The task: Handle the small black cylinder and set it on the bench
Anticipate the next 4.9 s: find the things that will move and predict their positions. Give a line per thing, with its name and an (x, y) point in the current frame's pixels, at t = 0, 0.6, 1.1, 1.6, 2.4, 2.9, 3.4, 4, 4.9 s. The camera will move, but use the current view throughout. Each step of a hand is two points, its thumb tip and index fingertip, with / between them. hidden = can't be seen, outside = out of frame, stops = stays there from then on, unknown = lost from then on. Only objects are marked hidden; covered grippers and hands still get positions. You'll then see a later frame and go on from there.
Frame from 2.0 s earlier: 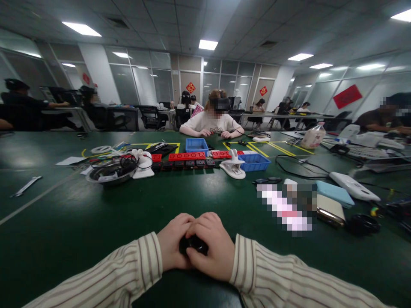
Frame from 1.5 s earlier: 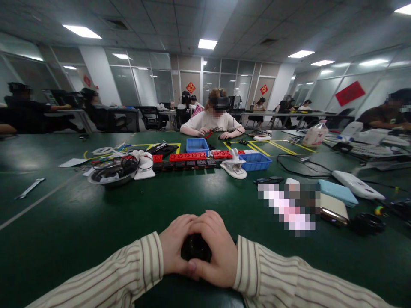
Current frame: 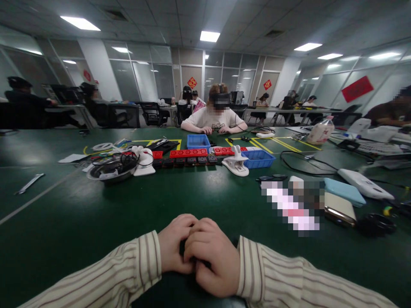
small black cylinder: (191, 256) (197, 248) (194, 259) (193, 250) (195, 245) (196, 248) (194, 248) (198, 244) (194, 245)
left hand: (195, 266)/(201, 248) (205, 278)/(198, 241) (198, 274)/(208, 238) (197, 262)/(201, 240) (195, 260)/(200, 237) (202, 271)/(203, 229) (193, 262)/(199, 243) (203, 275)/(204, 228) (203, 274)/(203, 227)
right hand: (199, 268)/(189, 269) (181, 257)/(193, 244) (196, 271)/(179, 264) (188, 254)/(185, 244) (193, 251)/(185, 240) (186, 264)/(185, 238) (193, 255)/(186, 246) (181, 261)/(190, 235) (193, 248)/(192, 235)

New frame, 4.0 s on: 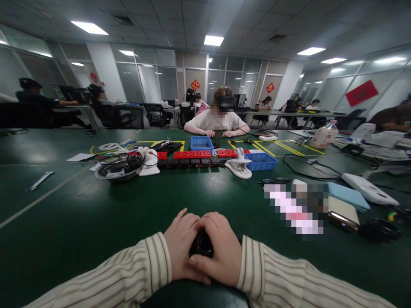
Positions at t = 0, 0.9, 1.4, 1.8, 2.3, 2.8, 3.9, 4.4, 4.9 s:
small black cylinder: (202, 244) (199, 244) (199, 253) (200, 255) (201, 257) (201, 256) (200, 246) (200, 250) (200, 241)
left hand: (207, 274)/(208, 228) (207, 273)/(207, 227) (199, 266)/(203, 249) (204, 278)/(211, 235) (200, 268)/(207, 243) (199, 268)/(211, 241) (204, 269)/(210, 234) (198, 263)/(206, 245) (206, 260)/(205, 232)
right hand: (188, 258)/(195, 234) (200, 246)/(197, 235) (197, 258)/(189, 254) (194, 267)/(187, 250) (199, 261)/(191, 261) (201, 262)/(191, 261) (185, 258)/(197, 239) (200, 255)/(194, 250) (190, 249)/(198, 236)

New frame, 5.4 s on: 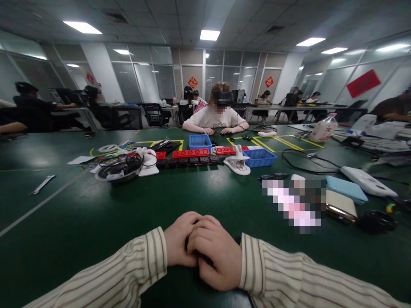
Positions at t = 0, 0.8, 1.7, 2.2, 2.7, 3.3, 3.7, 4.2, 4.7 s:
small black cylinder: (196, 252) (193, 241) (196, 246) (203, 245) (203, 245) (203, 245) (201, 237) stops
left hand: (200, 262)/(210, 236) (196, 260)/(204, 236) (197, 259)/(202, 242) (188, 225)/(194, 217) (192, 224)/(177, 241) (188, 222)/(190, 192) (204, 265)/(199, 231) (202, 266)/(203, 225) (201, 255)/(203, 233)
right hand: (202, 263)/(191, 260) (202, 260)/(188, 258) (199, 254)/(191, 252) (213, 234)/(205, 242) (205, 217)/(220, 234) (211, 205)/(209, 205) (191, 243)/(200, 232) (207, 225)/(194, 220) (194, 245)/(193, 234)

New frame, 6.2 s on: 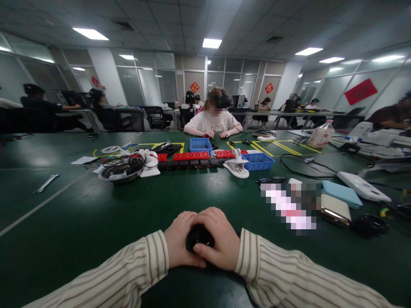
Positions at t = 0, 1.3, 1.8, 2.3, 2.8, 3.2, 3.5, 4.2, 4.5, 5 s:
small black cylinder: (200, 238) (201, 243) (200, 244) (200, 244) (200, 244) (201, 249) (200, 250) (198, 242) (201, 236) (199, 242)
left hand: (205, 269)/(204, 224) (203, 260)/(203, 238) (206, 267)/(208, 227) (200, 260)/(205, 240) (206, 264)/(208, 225) (200, 260)/(206, 241) (199, 262)/(208, 239) (199, 257)/(205, 235) (206, 265)/(208, 225) (198, 256)/(201, 237)
right hand: (194, 248)/(192, 227) (193, 247)/(194, 244) (194, 254)/(192, 237) (195, 248)/(194, 242) (191, 260)/(192, 237) (196, 252)/(195, 249) (204, 260)/(191, 254) (200, 253)/(188, 234) (191, 251)/(196, 224) (206, 252)/(193, 238)

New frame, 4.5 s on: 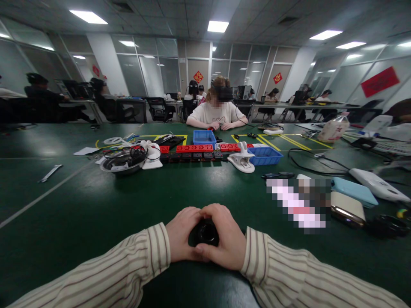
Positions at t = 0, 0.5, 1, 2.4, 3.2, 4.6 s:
small black cylinder: (205, 233) (203, 238) (204, 233) (202, 241) (200, 242) (206, 237)
left hand: (209, 261)/(212, 220) (201, 251)/(204, 231) (208, 260)/(208, 222) (202, 250)/(209, 228) (202, 257)/(209, 235) (206, 266)/(212, 220)
right hand: (195, 248)/(199, 219) (210, 249)/(197, 234) (193, 245)/(200, 224) (209, 251)/(196, 241) (197, 251)/(197, 240) (195, 253)/(200, 222)

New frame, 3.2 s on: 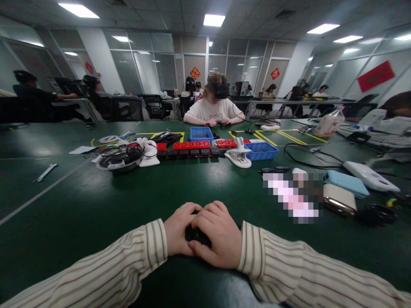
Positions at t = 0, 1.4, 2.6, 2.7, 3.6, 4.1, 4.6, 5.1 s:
small black cylinder: (197, 235) (202, 231) (201, 228) (199, 227) (202, 225) (203, 228) stops
left hand: (199, 249)/(206, 228) (204, 258)/(208, 214) (203, 251)/(202, 219) (203, 247)/(200, 220) (197, 228)/(199, 214) unknown
right hand: (193, 243)/(194, 232) (191, 245)/(196, 216) (189, 237)/(203, 216) (187, 238)/(203, 220) (194, 227)/(199, 210) (199, 220)/(202, 208) (207, 208)/(209, 200) (220, 203)/(225, 197)

